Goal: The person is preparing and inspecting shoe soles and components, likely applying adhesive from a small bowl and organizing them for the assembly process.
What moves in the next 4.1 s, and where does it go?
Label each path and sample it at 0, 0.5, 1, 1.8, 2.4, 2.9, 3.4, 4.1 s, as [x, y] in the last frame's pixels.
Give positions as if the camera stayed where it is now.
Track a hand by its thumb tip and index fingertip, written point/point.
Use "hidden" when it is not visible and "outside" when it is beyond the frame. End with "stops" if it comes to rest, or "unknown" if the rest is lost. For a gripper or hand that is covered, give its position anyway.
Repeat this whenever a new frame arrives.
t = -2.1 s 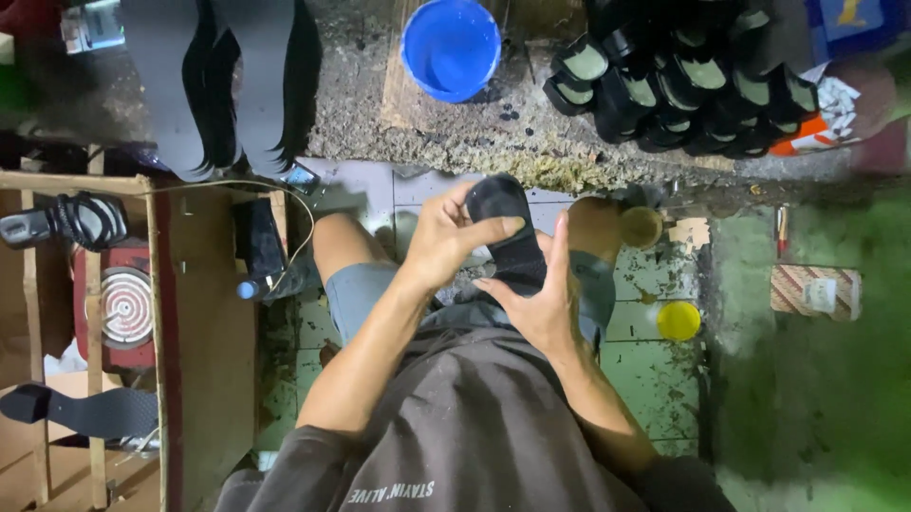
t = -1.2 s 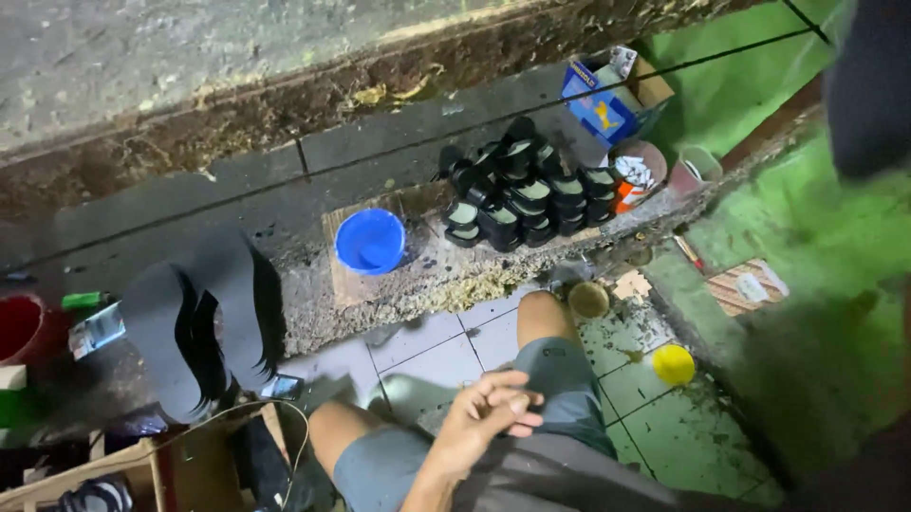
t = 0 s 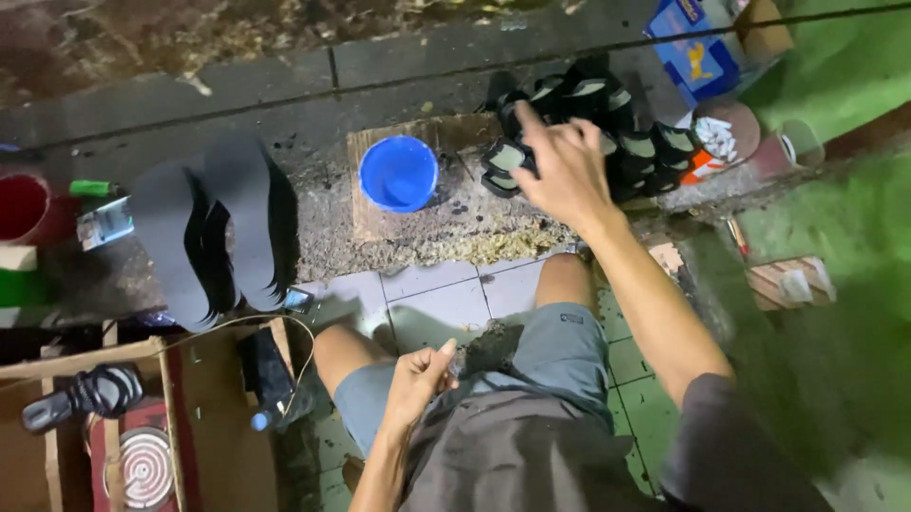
black heel block with pale inside: [505, 156] [460, 217] [369, 351] [372, 330] [382, 324] [400, 344] [386, 321] [399, 325]
left hand: [453, 348]/[435, 384] [448, 337]/[414, 312] [347, 357]/[361, 340] [398, 341]/[343, 335] [405, 348]/[358, 320] [399, 376]/[389, 324] [343, 315]/[394, 319] [354, 308]/[397, 326]
right hand: [511, 173]/[519, 99] [440, 235]/[466, 147] [406, 187]/[396, 176] [377, 363]/[351, 326] [381, 369]/[354, 324] [415, 378]/[357, 362] [410, 377]/[365, 332] [419, 378]/[389, 327]

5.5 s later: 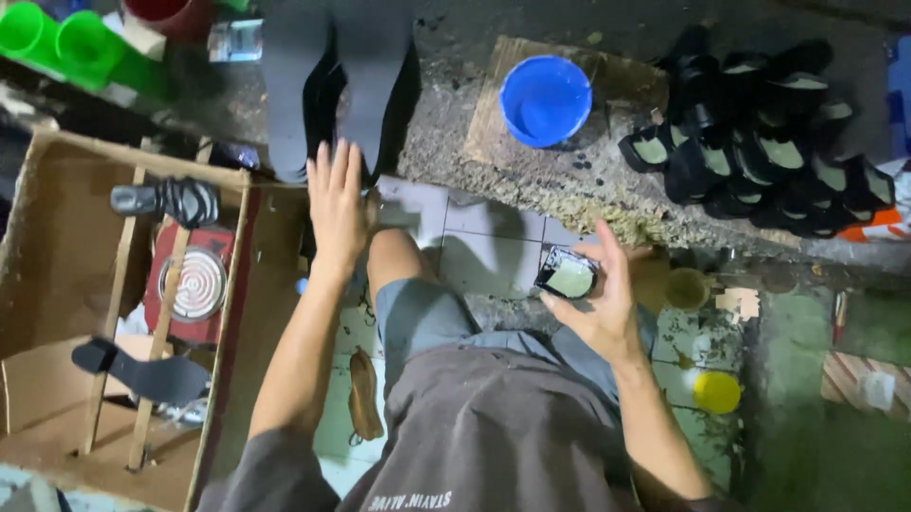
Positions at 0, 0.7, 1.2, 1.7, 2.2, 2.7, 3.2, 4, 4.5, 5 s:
black heel block with pale inside: [568, 274] [608, 295] [572, 280] [546, 273] [546, 266] [539, 260] [535, 263] [545, 230] [551, 230] [573, 233]
flat black shoe sole: [370, 78] [563, 313] [569, 303] [565, 302] [565, 295] [560, 290] [557, 290] [565, 276] [569, 279] [591, 285]
left hand: [372, 194]/[354, 145] [535, 258]/[545, 258] [531, 247]/[547, 236] [509, 265]/[526, 275] [535, 262]/[545, 255] [550, 273]/[543, 259] [550, 273]/[540, 266] [517, 205]/[542, 225] [506, 210]/[545, 217] [543, 269]/[567, 231]
right hand: [546, 296]/[604, 221] [581, 310]/[661, 245] [551, 297]/[631, 270] [538, 286]/[602, 263] [539, 280]/[594, 251] [539, 281]/[586, 254] [539, 283]/[582, 254] [540, 289]/[603, 241] [537, 292]/[607, 242] [557, 293]/[637, 240]

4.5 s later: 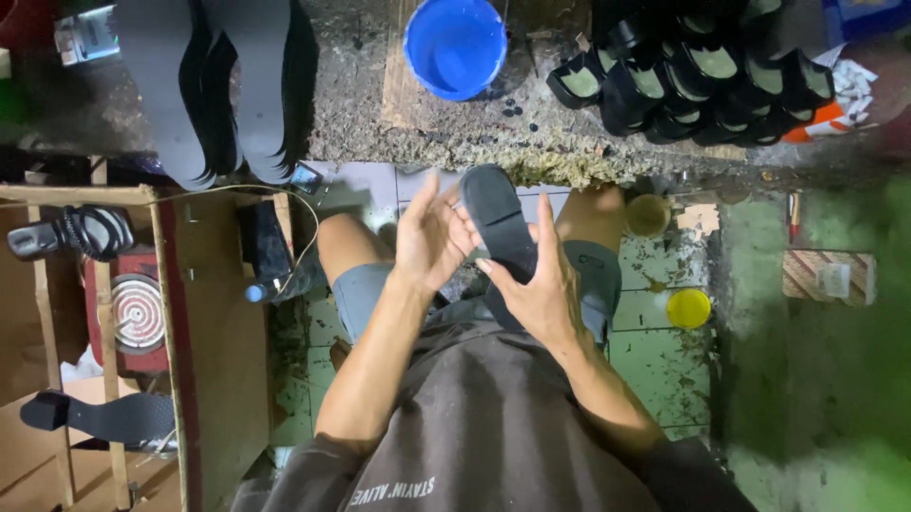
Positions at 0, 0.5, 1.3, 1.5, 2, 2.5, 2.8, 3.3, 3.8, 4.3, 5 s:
black heel block with pale inside: [488, 195] [508, 197] [508, 218] [511, 216] outside hidden hidden hidden hidden hidden hidden
flat black shoe sole: [511, 247] [531, 251] [527, 273] [531, 273] outside hidden hidden hidden hidden hidden hidden
black heel block with pale inside: [575, 82] [575, 82] [575, 82] [575, 82] [575, 82] [575, 82] [575, 82] [575, 82] [568, 81] [419, 233] [396, 229]
left hand: [438, 182]/[481, 181] [484, 240]/[505, 193] [484, 259]/[493, 214] [487, 258]/[495, 214] [534, 297]/[560, 240] [531, 301]/[547, 273] [509, 298]/[519, 279] [470, 264]/[473, 305] [498, 268]/[496, 259] [411, 246]/[414, 227] [429, 244]/[367, 230]
right hand: [486, 263]/[549, 197] [503, 263]/[574, 193] [490, 274]/[574, 242] [494, 276]/[575, 239] [653, 314]/outside [719, 202]/outside [716, 174]/[909, 100] [592, 119]/[642, 36] [572, 119]/[562, 9] [473, 103]/[463, 60] [483, 171]/[448, 150]

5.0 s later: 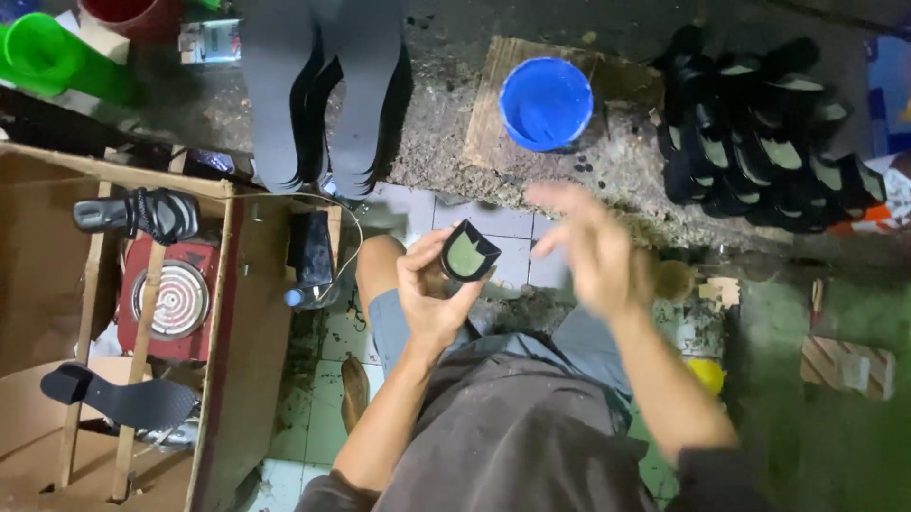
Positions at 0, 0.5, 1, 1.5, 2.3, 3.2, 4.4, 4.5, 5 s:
black heel block with pale inside: [468, 253] [494, 259] [497, 269] [496, 272] [492, 265] [606, 278] [553, 275] [550, 273] [545, 273]
flat black shoe sole: [364, 88] [364, 88] [364, 88] [364, 88] [364, 88] [441, 243] [580, 309] [577, 308] [572, 307]
left hand: [496, 272]/[442, 250] [517, 287]/[470, 253] [497, 303]/[483, 248] [473, 289]/[496, 242] [471, 226]/[497, 262] [426, 265]/[422, 255] [546, 271]/[553, 274] [555, 283]/[552, 274] [563, 285]/[554, 273]
right hand: [576, 213]/[537, 189] [497, 296]/[497, 227] [519, 326]/[484, 262] [586, 372]/[504, 326] [550, 358]/[512, 299] [613, 303]/[647, 229] [551, 292]/[602, 264] [549, 292]/[598, 263] [548, 294]/[589, 267]

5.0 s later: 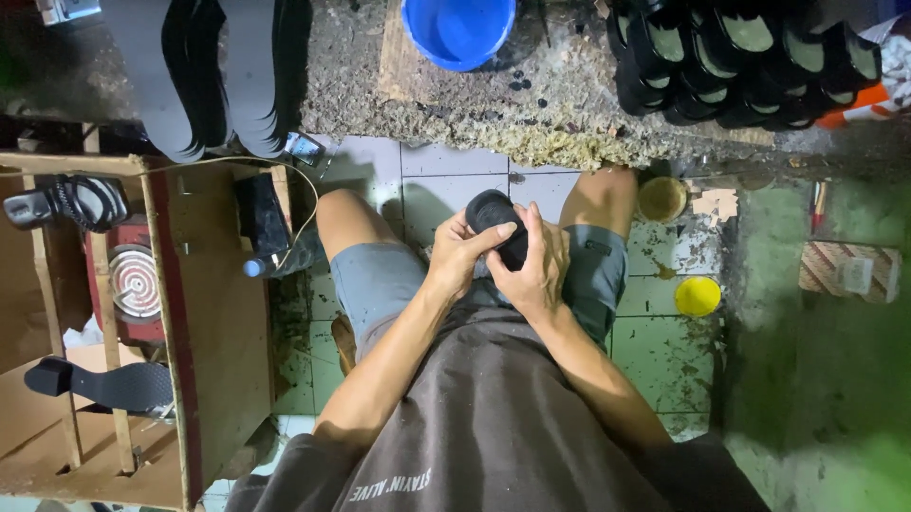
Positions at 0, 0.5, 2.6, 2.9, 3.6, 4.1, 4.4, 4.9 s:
black heel block with pale inside: hidden hidden hidden hidden [514, 198] [416, 257] [394, 220] [394, 201]
left hand: [512, 228]/[502, 215] [507, 227]/[498, 220] [470, 219]/[473, 219] [472, 218]/[482, 252] [454, 215]/[523, 254] [418, 283]/[421, 241] [417, 248]/[376, 209] [427, 225]/[369, 193]

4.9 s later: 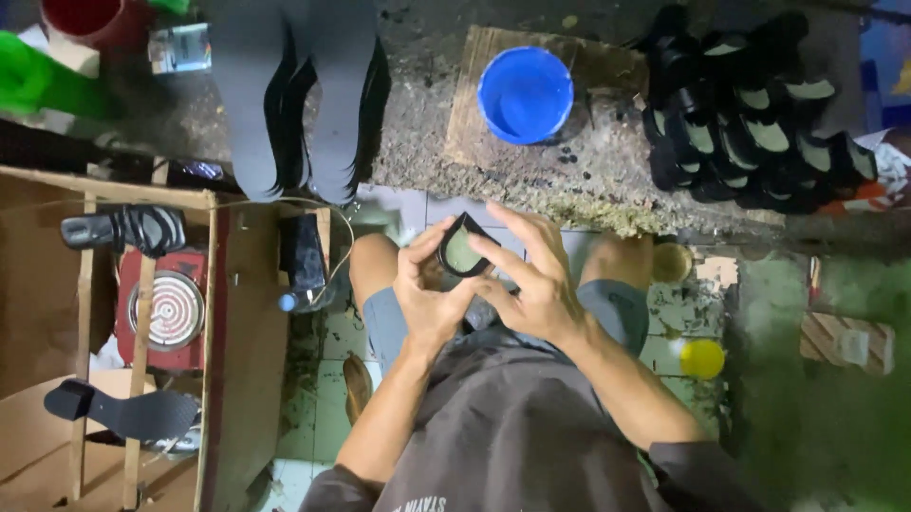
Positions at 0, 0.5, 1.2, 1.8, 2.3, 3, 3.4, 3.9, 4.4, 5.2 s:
black heel block with pale inside: [464, 247] [481, 253] [490, 287] [483, 269] [474, 265] [576, 260] [580, 257] [532, 259] [530, 257] [518, 256]
flat black shoe sole: [339, 94] [339, 94] [339, 94] [339, 94] [339, 94] [344, 127] [540, 293] [562, 297] [556, 291] [545, 287]
left hand: [492, 271]/[442, 239] [505, 283]/[461, 237] [482, 323]/[502, 260] [452, 243]/[493, 275] [453, 228]/[491, 263] [373, 232]/[372, 214] [502, 245]/[515, 242] [541, 282]/[526, 233] [535, 271]/[525, 240] [536, 262]/[523, 253]
right hand: [471, 284]/[468, 235] [490, 305]/[470, 243] [557, 340]/[479, 311] [494, 327]/[465, 254] [502, 342]/[518, 240] [606, 278]/[612, 209] [588, 286]/[626, 223] [534, 281]/[589, 254] [531, 274]/[576, 247] [522, 274]/[563, 243]

